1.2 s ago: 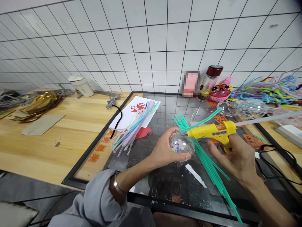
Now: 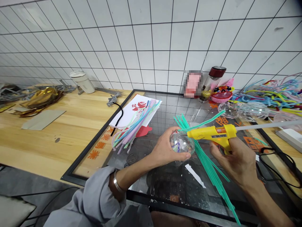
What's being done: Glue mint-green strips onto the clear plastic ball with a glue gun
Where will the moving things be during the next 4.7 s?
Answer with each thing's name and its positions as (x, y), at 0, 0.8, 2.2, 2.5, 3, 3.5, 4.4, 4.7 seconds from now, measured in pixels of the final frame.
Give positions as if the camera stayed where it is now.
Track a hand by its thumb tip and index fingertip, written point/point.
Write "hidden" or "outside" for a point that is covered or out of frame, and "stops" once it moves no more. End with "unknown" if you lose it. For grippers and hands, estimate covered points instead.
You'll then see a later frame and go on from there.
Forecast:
right hand: (213, 142)/(226, 153) (215, 142)/(230, 156) (218, 143)/(231, 157) stops

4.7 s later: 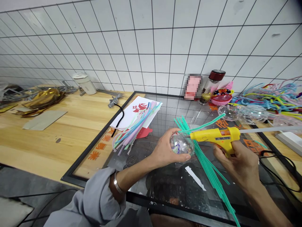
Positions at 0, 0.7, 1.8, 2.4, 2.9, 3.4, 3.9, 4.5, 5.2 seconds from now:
clear plastic ball: (182, 148) (181, 147) (182, 146) (181, 146) (180, 144) (180, 144) (182, 147) (183, 148) (186, 153)
yellow glue gun: (218, 136) (215, 137) (213, 131) (209, 133) stops
mint-green strip: (205, 125) (204, 125) (202, 124) (201, 123) (198, 121) (197, 120) (200, 122) (203, 122) (211, 135)
left hand: (190, 158)/(181, 132) (189, 158)/(181, 132) (189, 157)/(181, 133) (189, 156)/(180, 131) (189, 155)/(179, 130) (189, 155)/(180, 131) (190, 158)/(180, 132) (192, 161)/(182, 134) (195, 168)/(186, 137)
right hand: (217, 144)/(231, 158) (214, 145)/(228, 155) (212, 138)/(215, 138) (213, 137)/(213, 132) (197, 146)/(184, 140) (200, 147)/(188, 140) (203, 142)/(196, 137) (197, 143)/(190, 137) (196, 143)/(191, 142)

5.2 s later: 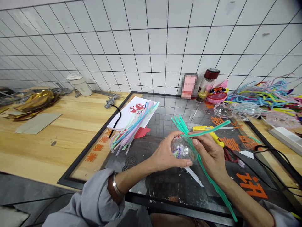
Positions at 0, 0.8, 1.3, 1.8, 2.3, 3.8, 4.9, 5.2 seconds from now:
mint-green strip: (207, 132) (205, 125) (206, 126) (207, 128) (203, 124) (210, 143) (206, 144) (205, 144)
right hand: (193, 141)/(188, 139) (188, 144)/(184, 134) (187, 146)/(183, 135) (186, 148)/(183, 137) (187, 142)/(185, 133) (195, 143)/(192, 144) (192, 147)/(190, 147) (192, 146)/(189, 146)

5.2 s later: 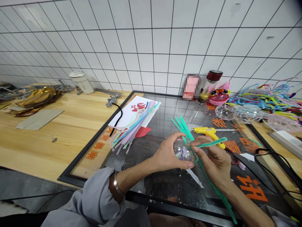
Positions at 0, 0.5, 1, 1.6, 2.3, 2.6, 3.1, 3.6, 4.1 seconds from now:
left hand: (194, 167)/(186, 137) (194, 166)/(186, 137) (193, 166)/(185, 137) (194, 166)/(187, 135) (193, 163)/(187, 138) (194, 163)/(188, 139) (195, 164)/(189, 139) (195, 166)/(188, 139) (195, 175)/(188, 137)
right hand: (193, 147)/(190, 147) (194, 145)/(191, 145) (193, 145)/(190, 146) (193, 144)/(190, 145) (193, 144)/(190, 145) (192, 144)/(190, 144) (193, 143)/(189, 144) (192, 144)/(189, 143) (192, 144)/(189, 141)

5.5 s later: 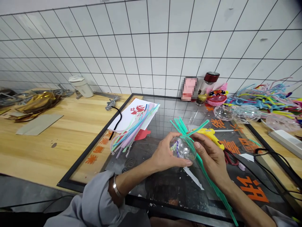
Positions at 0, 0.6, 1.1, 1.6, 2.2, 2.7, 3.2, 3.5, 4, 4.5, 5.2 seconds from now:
yellow glue gun: (207, 132) (205, 132) (214, 127) (211, 129) (208, 129) stops
mint-green strip: (196, 131) (186, 124) (186, 123) (187, 123) (188, 124) stops
left hand: (192, 165)/(181, 136) (189, 157)/(177, 133) stops
right hand: (195, 143)/(191, 135) (201, 136)/(213, 136) (212, 131)/(217, 132) (208, 135)/(221, 143) (206, 135)/(217, 144) (206, 135)/(217, 145) (206, 135)/(217, 146) stops

